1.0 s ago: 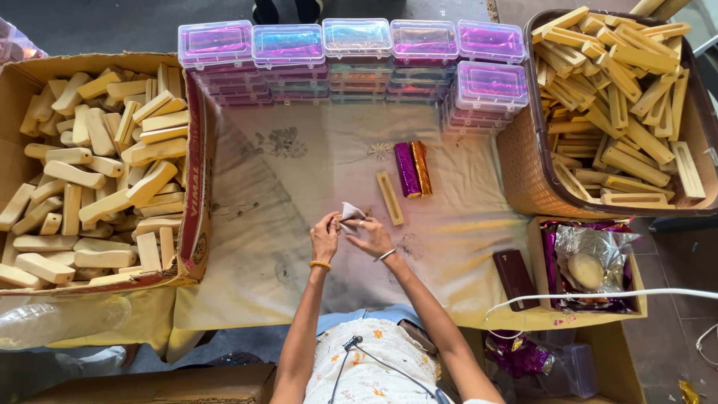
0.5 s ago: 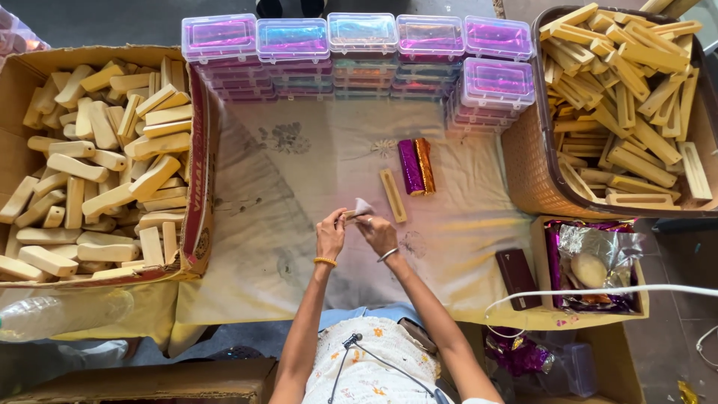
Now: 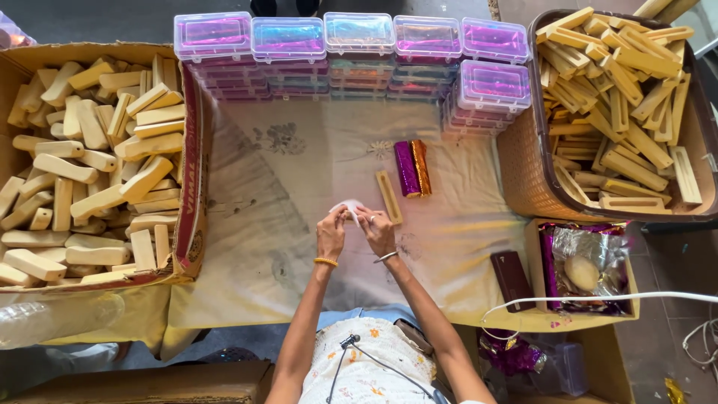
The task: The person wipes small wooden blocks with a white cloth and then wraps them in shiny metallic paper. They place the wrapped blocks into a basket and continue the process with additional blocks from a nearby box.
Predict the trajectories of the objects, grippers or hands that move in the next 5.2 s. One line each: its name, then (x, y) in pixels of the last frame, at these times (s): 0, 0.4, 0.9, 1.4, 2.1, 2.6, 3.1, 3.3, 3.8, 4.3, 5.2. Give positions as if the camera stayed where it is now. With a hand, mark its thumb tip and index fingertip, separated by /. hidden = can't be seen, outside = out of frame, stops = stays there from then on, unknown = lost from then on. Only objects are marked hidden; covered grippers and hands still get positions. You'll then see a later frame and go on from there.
white cloth: (349, 209) (357, 207) (350, 208) (349, 208) (362, 212) (358, 209) (361, 208) (360, 209) (353, 207) (355, 219) (380, 207)
slotted wooden block: (347, 217) hidden hidden hidden (353, 219) (350, 244) (346, 212) (346, 213) (350, 213) (357, 214) (375, 206)
left hand: (344, 212)/(345, 206) (343, 213)/(342, 208) (348, 214)/(348, 208) (344, 214)/(344, 208) (339, 213)/(345, 225) (345, 242)/(346, 235) (350, 222)/(342, 212) (348, 221)/(340, 212) (348, 227)/(344, 213) (357, 231)/(352, 209) (368, 230)/(368, 210)
right hand: (359, 216)/(358, 207) (355, 220)/(356, 206) (354, 218)/(354, 206) (351, 217)/(353, 206) (368, 219)/(366, 212) (367, 220)/(365, 211) (351, 221)/(359, 207) (361, 216)/(364, 205) (348, 218)/(361, 207) (361, 211)/(365, 201) (381, 204)/(392, 189)

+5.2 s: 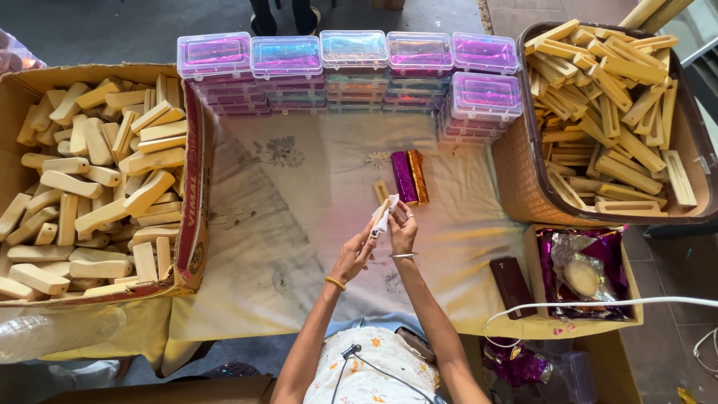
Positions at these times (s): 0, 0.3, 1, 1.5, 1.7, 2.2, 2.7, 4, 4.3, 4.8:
white cloth: (383, 217) (363, 230) (362, 220) (351, 213) (368, 225) (361, 218) (356, 220) (359, 203) (375, 215) (398, 207)
slotted wooden block: (378, 215) (363, 210) (356, 208) (340, 213) (361, 230) (353, 224) (343, 204) (357, 228) (370, 238) (378, 227)
left hand: (372, 239)/(371, 219) (356, 220)/(356, 205) (352, 219)/(356, 209) (333, 208)/(346, 196) (357, 225)/(368, 216) (354, 218)/(362, 211) (342, 202)/(351, 194) (350, 228)/(359, 237) (385, 252)/(372, 227) (366, 244)/(367, 233)
right hand: (384, 214)/(394, 199) (363, 224)/(372, 209) (361, 222)/(366, 209) (356, 231)/(352, 220) (366, 220)/(363, 212) (364, 229)/(365, 218) (361, 232)/(360, 223) (354, 224)/(351, 203) (377, 208)/(380, 208) (407, 204)/(397, 209)

